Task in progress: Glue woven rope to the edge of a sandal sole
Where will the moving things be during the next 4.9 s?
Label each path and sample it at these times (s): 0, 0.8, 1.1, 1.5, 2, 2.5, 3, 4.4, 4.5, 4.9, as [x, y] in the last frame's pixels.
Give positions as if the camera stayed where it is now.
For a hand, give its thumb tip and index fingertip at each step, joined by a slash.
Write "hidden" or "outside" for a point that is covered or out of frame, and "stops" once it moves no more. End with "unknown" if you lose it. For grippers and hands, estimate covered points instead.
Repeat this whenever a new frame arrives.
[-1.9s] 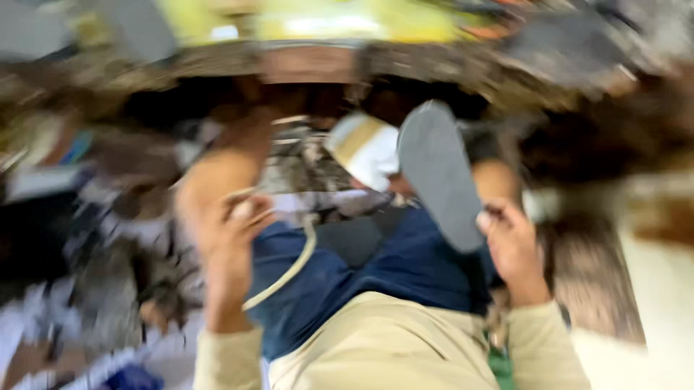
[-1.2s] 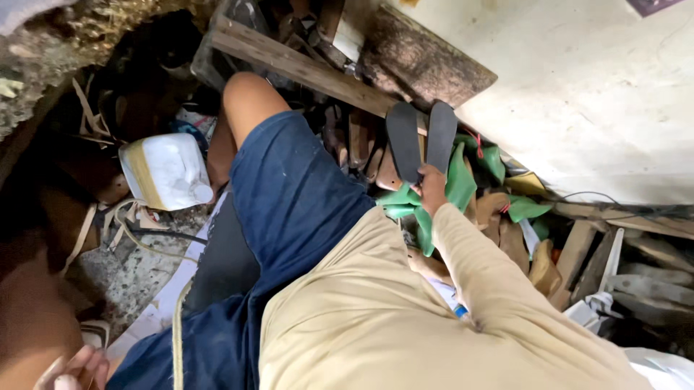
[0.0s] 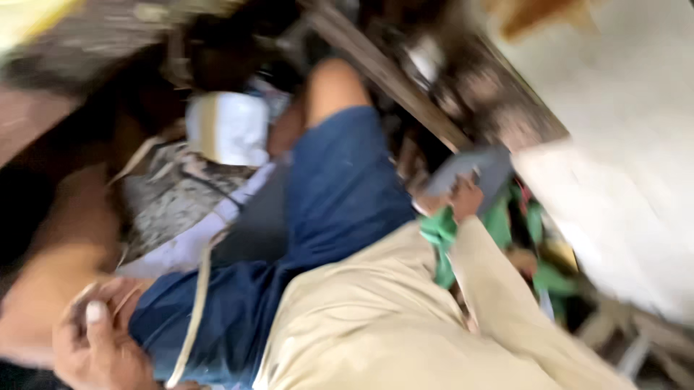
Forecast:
dark gray sandal sole: [461, 177] hidden hidden hidden hidden hidden hidden [348, 318] [348, 318] hidden
dark gray sandal sole: hidden outside outside outside [142, 263] [139, 352] [125, 331] [89, 370] [87, 378] outside
left hand: [95, 305]/[93, 291] outside outside outside [152, 346]/[138, 333] outside/[125, 385] [104, 324]/[52, 335] [158, 291]/[130, 271] [158, 293]/[139, 278] [57, 370]/[32, 363]
right hand: [450, 188]/[456, 172] [274, 148]/[283, 150] [273, 151]/[276, 148] [277, 146]/[277, 144] [170, 189]/[162, 175] [141, 227]/[117, 246] [180, 262]/[174, 247] [81, 287]/[88, 310] [79, 278]/[70, 297] [165, 292]/[155, 281]

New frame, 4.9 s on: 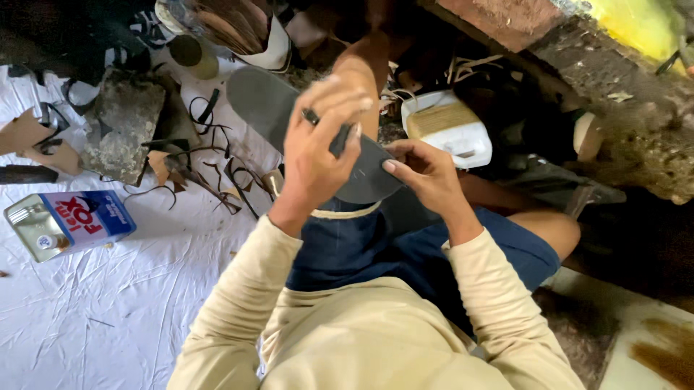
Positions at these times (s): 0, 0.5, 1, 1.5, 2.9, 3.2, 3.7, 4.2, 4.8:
dark gray sandal sole: [309, 132] [251, 104] [246, 131] [325, 139] [342, 153] [338, 151] [335, 151] [336, 155] [340, 158]
cream woven rope strip: [345, 213] [319, 213] [352, 209] [448, 171] [409, 167] [403, 170] [400, 163] [403, 163] [402, 152]
left hand: [354, 121]/[368, 104] [246, 82]/[234, 75] [236, 126]/[228, 115] [345, 137]/[337, 124] [376, 166]/[355, 152] [366, 166]/[345, 155] [365, 166]/[344, 157] [365, 167]/[347, 160] [367, 162]/[347, 155]
right hand: [387, 164]/[384, 149] [331, 214]/[339, 204] [354, 217]/[345, 207] [455, 174]/[453, 169] [415, 166]/[420, 160] [416, 167]/[428, 172] [415, 153]/[428, 166] [416, 156]/[431, 168] [413, 148]/[436, 149]

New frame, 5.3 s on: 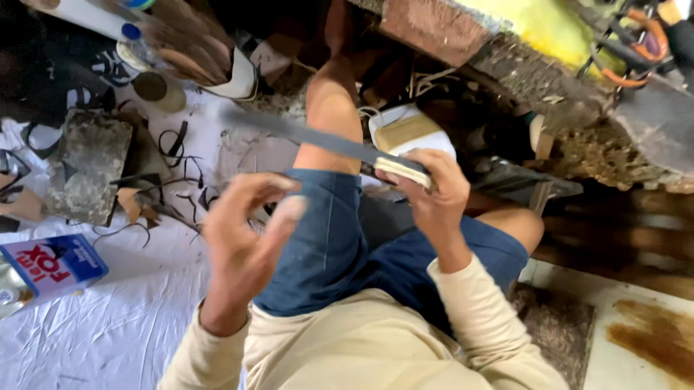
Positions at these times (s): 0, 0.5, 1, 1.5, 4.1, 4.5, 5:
dark gray sandal sole: [320, 139] [325, 78] [347, 68] [332, 57] [346, 58] [460, 30] outside
cream woven rope strip: [407, 172] [384, 167] [383, 165] [357, 201] [354, 188] [435, 140] [487, 58]
thin wooden glue stick: hidden hidden hidden outside hidden outside [689, 7]
left hand: [300, 201]/[291, 187] [380, 151]/[291, 78] [387, 148]/[316, 62] [354, 161]/[319, 76] [359, 140]/[322, 81] [451, 112]/[432, 53] [511, 30]/outside
right hand: [397, 173]/[406, 161] [374, 168]/[377, 161] [361, 185]/[379, 161] [536, 6]/outside unknown

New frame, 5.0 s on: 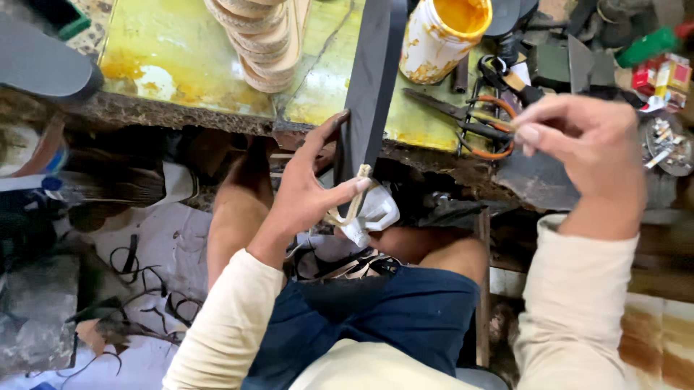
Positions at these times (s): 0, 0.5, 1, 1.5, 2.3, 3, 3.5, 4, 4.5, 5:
dark gray sandal sole: [369, 92] [366, 95] [364, 97] [362, 98] [359, 102] [358, 102] [359, 101] [358, 102] [344, 102] [317, 105]
cream woven rope strip: [356, 200] [347, 211] [343, 212] [341, 213] [340, 213] [336, 216] [335, 217] [335, 216] [339, 214] [344, 191]
thin wooden glue stick: [501, 125] [389, 174] [383, 172] [382, 177] [375, 175] [376, 177] [375, 178] [372, 180] [390, 146] [405, 116]
left hand: [366, 179]/[346, 114] [364, 186]/[339, 118] [360, 185]/[336, 116] [358, 185]/[336, 118] [358, 185]/[334, 118] [354, 186]/[331, 119] [353, 188]/[331, 121] [354, 188]/[333, 121] [349, 191]/[314, 119] [352, 195]/[287, 119]
right hand: [513, 125]/[513, 120] [410, 176]/[408, 172] [403, 170]/[402, 172] [401, 172]/[400, 172] [392, 176]/[394, 175] [399, 174]/[398, 174] [394, 175]/[393, 176] [389, 180]/[390, 179] [457, 144]/[455, 142] [421, 116]/[424, 109]

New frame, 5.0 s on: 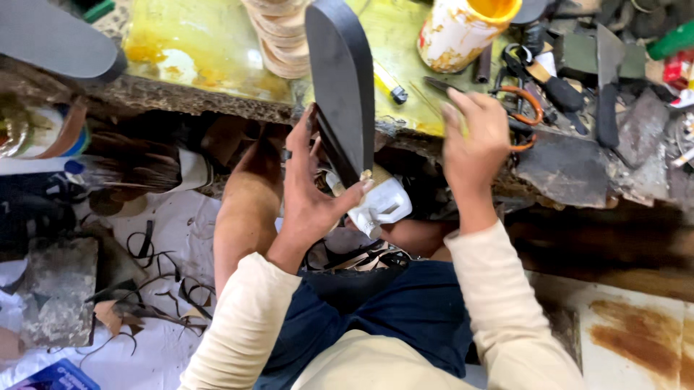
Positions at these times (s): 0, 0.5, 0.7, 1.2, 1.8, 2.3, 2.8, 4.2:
dark gray sandal sole: [342, 92] [346, 103] [358, 111] [336, 100] [344, 96] [357, 102] [366, 101] [362, 94]
cream woven rope strip: [365, 180] [374, 183] [374, 186] [362, 196] [362, 206] stops
thin wooden glue stick: [427, 101] [427, 101] [427, 101] [427, 101] [395, 152] hidden hidden [400, 171]
left hand: [373, 184]/[310, 106] [376, 185]/[309, 112] [376, 184]/[307, 117] [370, 183]/[295, 112] [370, 181]/[318, 114] [367, 185]/[334, 124] [374, 183]/[344, 124] [373, 186]/[336, 121]
right hand: [445, 106]/[448, 99] [380, 181]/[387, 169] [381, 179]/[386, 168] [443, 115]/[452, 107] [416, 146]/[421, 143] unknown

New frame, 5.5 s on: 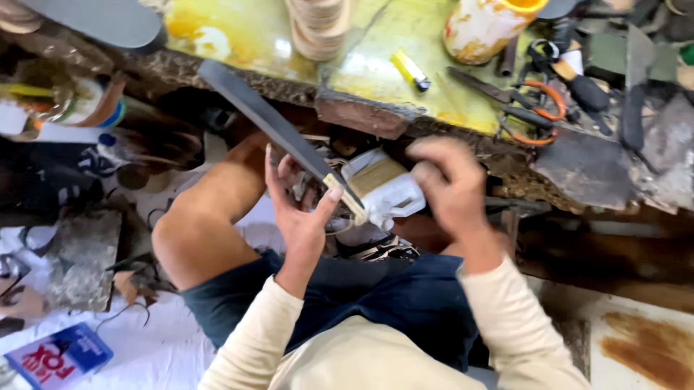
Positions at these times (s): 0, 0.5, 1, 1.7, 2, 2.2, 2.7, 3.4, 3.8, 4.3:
dark gray sandal sole: [276, 128] [317, 239] [344, 256] [338, 266] [340, 262] [342, 263] stops
cream woven rope strip: [349, 203] [375, 221] [359, 221] [387, 204] [365, 211] stops
left hand: [345, 188]/[268, 151] [164, 259]/[112, 209] [376, 242]/[351, 185] [362, 245]/[336, 201] [370, 253]/[346, 202] [371, 253]/[347, 203] [372, 258]/[351, 205] [374, 256]/[350, 206] [372, 257]/[349, 206] [370, 261]/[350, 209]
right hand: [408, 168]/[413, 149] [388, 207]/[371, 198] [403, 192]/[399, 180] [374, 223]/[377, 210] [359, 195]/[364, 195] [358, 192]/[365, 197] [368, 194]/[375, 201] [364, 194]/[373, 203] [361, 196]/[372, 205] [356, 233]/[366, 206]

